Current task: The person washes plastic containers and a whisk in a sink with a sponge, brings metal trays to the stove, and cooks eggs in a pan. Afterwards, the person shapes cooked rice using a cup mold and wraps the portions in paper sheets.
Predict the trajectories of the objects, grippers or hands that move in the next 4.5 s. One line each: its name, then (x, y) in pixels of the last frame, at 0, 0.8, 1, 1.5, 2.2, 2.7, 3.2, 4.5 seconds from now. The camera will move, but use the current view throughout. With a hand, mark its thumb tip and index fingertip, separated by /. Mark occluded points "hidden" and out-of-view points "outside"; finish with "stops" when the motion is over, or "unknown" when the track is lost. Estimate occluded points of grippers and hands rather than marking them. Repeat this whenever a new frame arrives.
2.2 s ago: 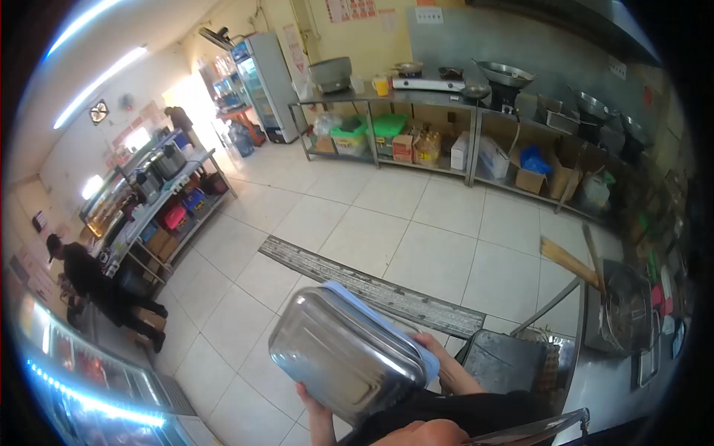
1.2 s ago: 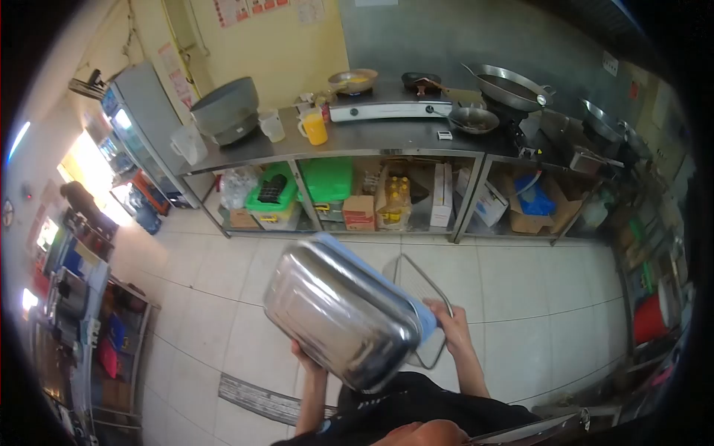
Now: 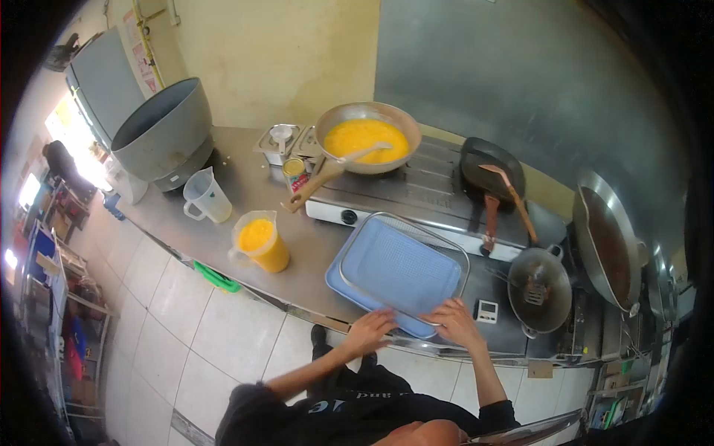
wire mesh rack: (404, 265) (384, 264) stops
white spatula: (364, 152) (364, 152) (364, 152) (368, 137) (343, 123) (362, 147) (359, 126) (371, 116)
left hand: (387, 338)/(393, 325) (320, 253)/(311, 240) (273, 231)/(272, 217) (165, 178)/(180, 158) (305, 193)/(318, 189) (307, 190)/(317, 190) (307, 189)/(313, 192) (304, 187)/(315, 177)
right hand: (437, 330)/(427, 319) (415, 242)/(418, 229) (360, 147)/(375, 151) (392, 135)/(402, 131) (354, 123)/(359, 124) (374, 139)/(381, 140) (367, 126)/(373, 126) (392, 112)/(389, 107)

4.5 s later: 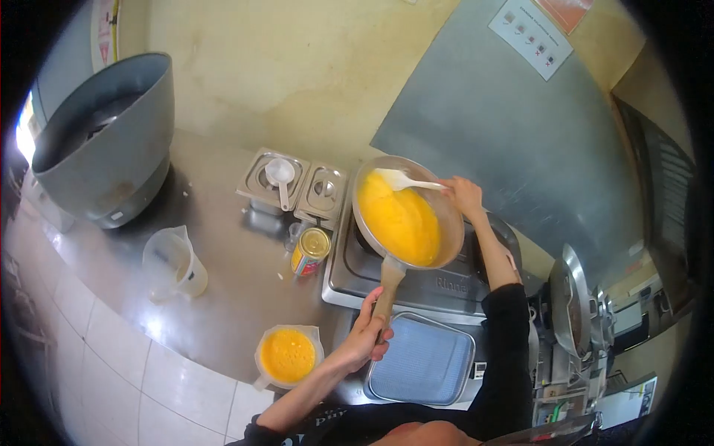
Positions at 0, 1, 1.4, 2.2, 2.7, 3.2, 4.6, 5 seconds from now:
white spatula: (411, 182) (396, 206) (442, 226) (422, 255) (422, 255) (422, 255) hidden hidden
left hand: (383, 316)/(383, 292) (396, 322)/(393, 295) (396, 318)/(393, 297) (379, 373)/(363, 347) (396, 389)/(379, 369) (337, 417)/(322, 400) unknown
right hand: (445, 191)/(441, 182) (421, 224)/(422, 221) (462, 229)/(464, 227) (442, 347)/(442, 342) (371, 318)/(381, 315) (373, 309)/(387, 303) (69, 355)/(72, 347) unknown

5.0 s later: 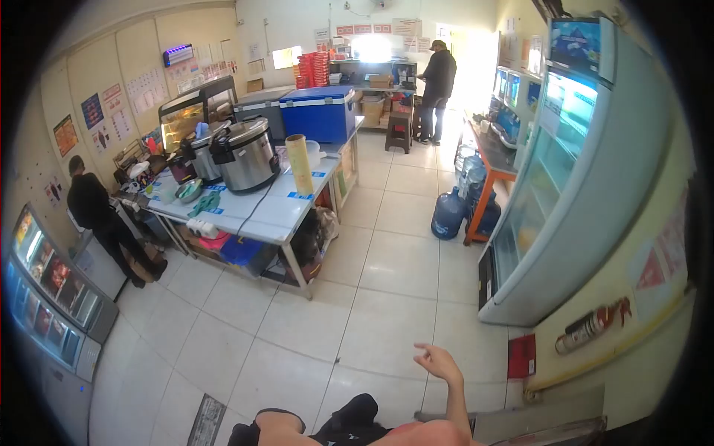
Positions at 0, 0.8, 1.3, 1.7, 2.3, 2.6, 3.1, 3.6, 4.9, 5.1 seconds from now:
blue cooler lid: (317, 94) (317, 94) (318, 102) (321, 101) (314, 82) (311, 87) (306, 79) (317, 97) stops
left hand: (319, 428)/(338, 420) (406, 111)/(412, 116) (356, 98)/(357, 96) (350, 87)/(346, 84) (337, 67)/(337, 61) (334, 66)/(335, 64) (341, 71)/(339, 63) (361, 97)/(358, 91) (208, 332)/(202, 332) (178, 316)/(173, 314)
right hand: (414, 359)/(417, 345) (431, 175)/(434, 174) (339, 83)/(340, 87) (335, 86)/(336, 91) (339, 65)/(335, 66) (333, 83)/(333, 84) (357, 71)/(353, 71) (368, 91)/(366, 93) (211, 321)/(192, 325) (152, 286)/(137, 289)

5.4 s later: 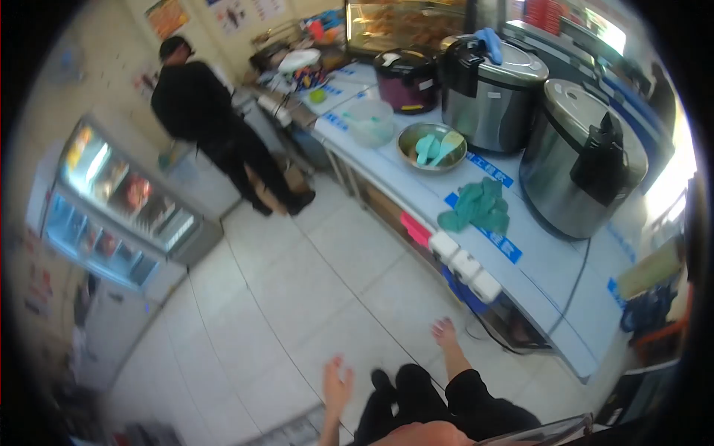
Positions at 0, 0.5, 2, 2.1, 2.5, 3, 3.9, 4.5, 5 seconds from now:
blue plastic lid with yellow handle: (463, 290) hidden hidden (539, 374) (483, 256) (489, 230) (439, 173) stops
steel bowl with teal scoops: (432, 147) (432, 147) (432, 147) (432, 147) (431, 149) (389, 105) (288, 94) (336, 84) (344, 81)
clear plastic tub with spoons: (369, 123) (369, 123) (369, 123) (369, 123) (369, 123) (369, 123) (352, 87) (356, 59) (356, 59)
left hand: (352, 371)/(342, 359) (392, 315)/(396, 305) unknown
right hand: (443, 319)/(442, 317) (467, 299)/(466, 302) unknown

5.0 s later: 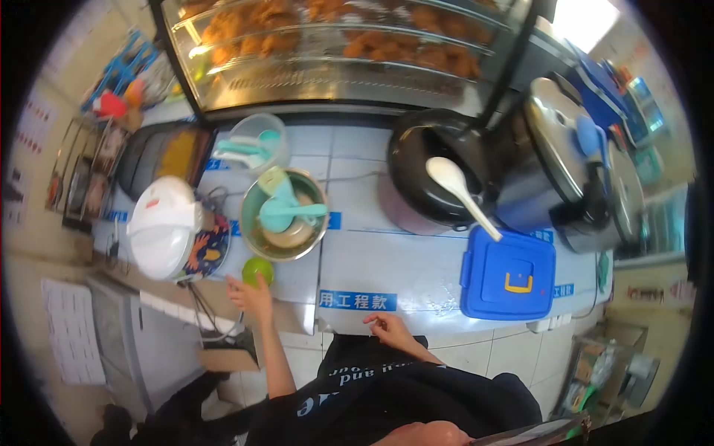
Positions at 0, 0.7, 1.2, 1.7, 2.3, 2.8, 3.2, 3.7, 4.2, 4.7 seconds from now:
small green cup mold: (258, 272) (404, 290) (395, 287) stops
white rice paddle: (457, 190) (522, 219) (514, 263) (497, 262) (477, 198) (465, 192) (465, 192) (465, 192) hidden hidden
black rice cooker lid: (441, 165) (441, 165) (445, 165) (428, 87) (389, 57) stops
left hand: (255, 277)/(229, 277) (413, 270)/(396, 256) (488, 184)/(468, 181) (464, 42)/(421, 56) (439, 79)/(393, 39) (406, 373)/(402, 357) outside unknown
right hand: (374, 326)/(367, 322) (527, 263)/(525, 255) (526, 292)/(522, 290) (511, 287)/(507, 283) (515, 242)/(519, 228) (494, 359)/(498, 344) outside (453, 411)/(456, 405) (521, 376)/(521, 369) (620, 304)/(620, 300)

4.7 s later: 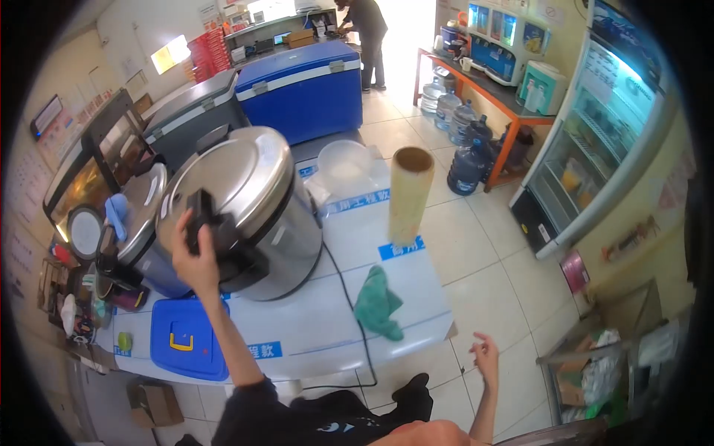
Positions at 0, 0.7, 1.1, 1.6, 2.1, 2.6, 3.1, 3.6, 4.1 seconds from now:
pack of pink printed rice wrappers: hidden (297, 140) (269, 170) (241, 116) (454, 148) (520, 424) outside outside (66, 369)
left hand: (202, 227)/(190, 212) (195, 243)/(182, 236) (199, 239)/(181, 246) (204, 228)/(186, 239) (556, 221)/(598, 265) outside outside outside (133, 393)/(123, 389)
right hand: (474, 343)/(475, 333) (419, 152)/(415, 149) (286, 156)/(286, 153) (257, 116)/(256, 114) (465, 65)/(439, 42) (504, 398)/(494, 404) outside outside (98, 361)/(90, 354)

